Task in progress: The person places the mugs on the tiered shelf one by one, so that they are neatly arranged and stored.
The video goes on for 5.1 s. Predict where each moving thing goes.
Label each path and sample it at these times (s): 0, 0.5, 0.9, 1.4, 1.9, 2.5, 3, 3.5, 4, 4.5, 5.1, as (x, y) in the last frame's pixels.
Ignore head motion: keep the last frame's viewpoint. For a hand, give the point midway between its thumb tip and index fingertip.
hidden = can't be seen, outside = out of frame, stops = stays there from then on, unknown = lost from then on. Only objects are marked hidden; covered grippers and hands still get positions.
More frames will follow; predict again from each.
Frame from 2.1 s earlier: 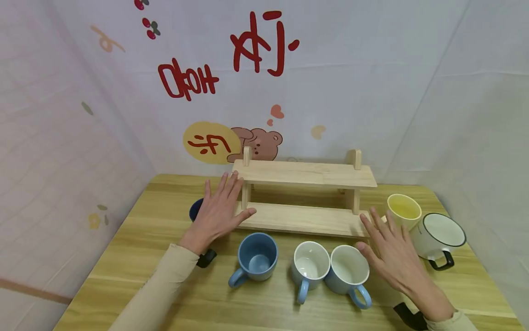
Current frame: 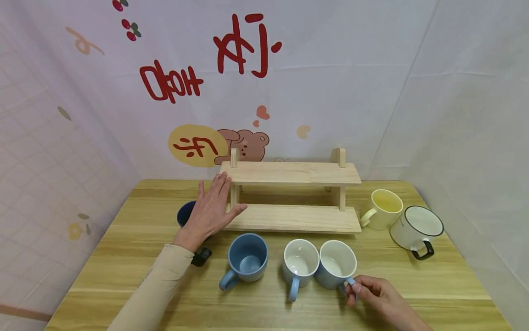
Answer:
light blue mug with white interior: (336, 265) (344, 255) (350, 234) (355, 201) (353, 176) (339, 159) (333, 157) stops
right hand: (353, 294) (365, 281) (372, 264) (375, 232) (368, 200) (345, 176) (336, 170) (334, 169) (333, 169) (352, 186) (339, 233)

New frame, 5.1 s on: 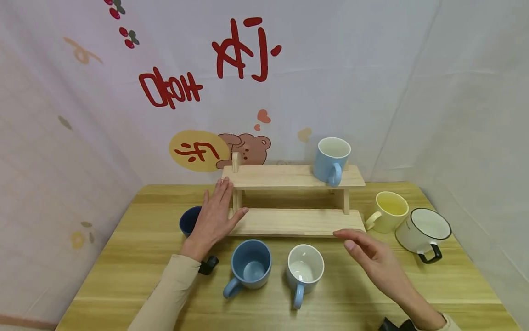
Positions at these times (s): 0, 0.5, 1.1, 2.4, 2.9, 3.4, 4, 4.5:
light blue mug with white interior: (305, 268) (305, 268) (305, 268) (304, 267) (304, 259) (306, 226) (301, 190) (298, 172)
right hand: (343, 240) (331, 290) (305, 301) (303, 304) (319, 286) (319, 254) (308, 219) (302, 195)

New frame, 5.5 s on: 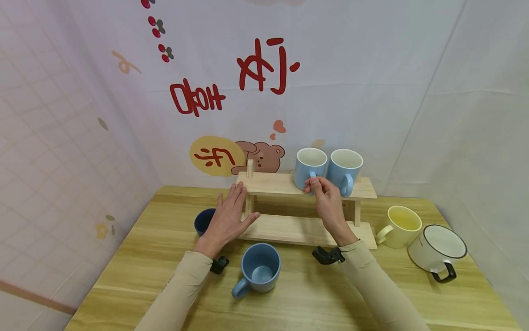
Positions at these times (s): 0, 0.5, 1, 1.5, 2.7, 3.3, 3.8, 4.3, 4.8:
slate blue mug: (260, 268) (260, 268) (260, 268) (260, 268) (269, 263) (276, 226) (274, 186) (273, 172) (274, 164)
left hand: (251, 201) (250, 213) (237, 251) (238, 283) (249, 288) (261, 251) (266, 207) (270, 189) (275, 180)
right hand: (309, 181) (317, 184) (355, 202) (364, 202) (360, 207) stops

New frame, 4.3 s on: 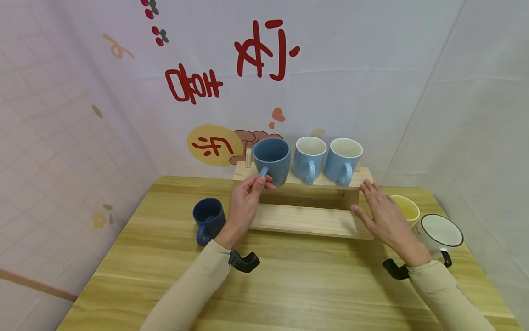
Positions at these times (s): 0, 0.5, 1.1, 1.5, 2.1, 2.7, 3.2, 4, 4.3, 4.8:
left hand: (268, 180) (274, 170) (276, 168) (267, 172) (251, 191) (221, 215) (191, 223) (191, 233) (198, 237) (205, 237)

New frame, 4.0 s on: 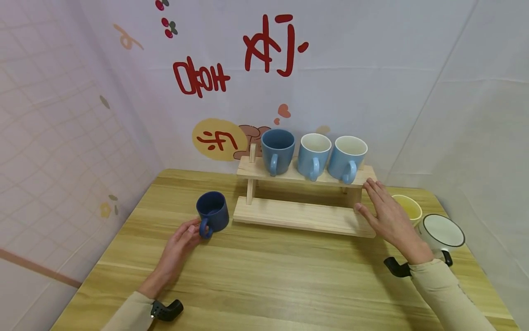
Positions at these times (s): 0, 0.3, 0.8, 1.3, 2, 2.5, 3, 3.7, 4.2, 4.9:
navy blue mug: (212, 212) (214, 211) (214, 211) (213, 214) (217, 210) (234, 208) (250, 202) (261, 199) (265, 198) (266, 197)
left hand: (194, 226) (202, 230) (208, 230) (207, 234) (209, 235) (227, 234) (244, 226) (258, 220) (263, 219) (266, 217)

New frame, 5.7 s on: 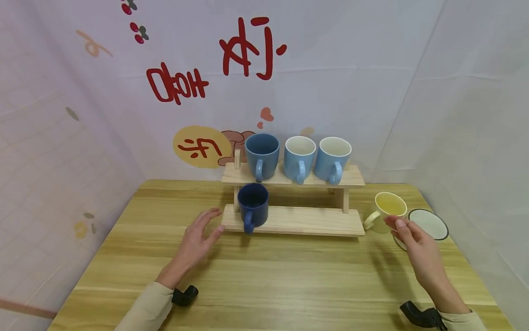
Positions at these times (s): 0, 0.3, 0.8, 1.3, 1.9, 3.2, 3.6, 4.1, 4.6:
yellow mug: (388, 211) (388, 211) (388, 211) (389, 211) (386, 214) (372, 211) (357, 216) (331, 218) (309, 217)
right hand: (395, 222) (386, 227) (380, 219) (372, 215) (378, 226) (374, 233) (357, 239) (329, 240) (307, 238)

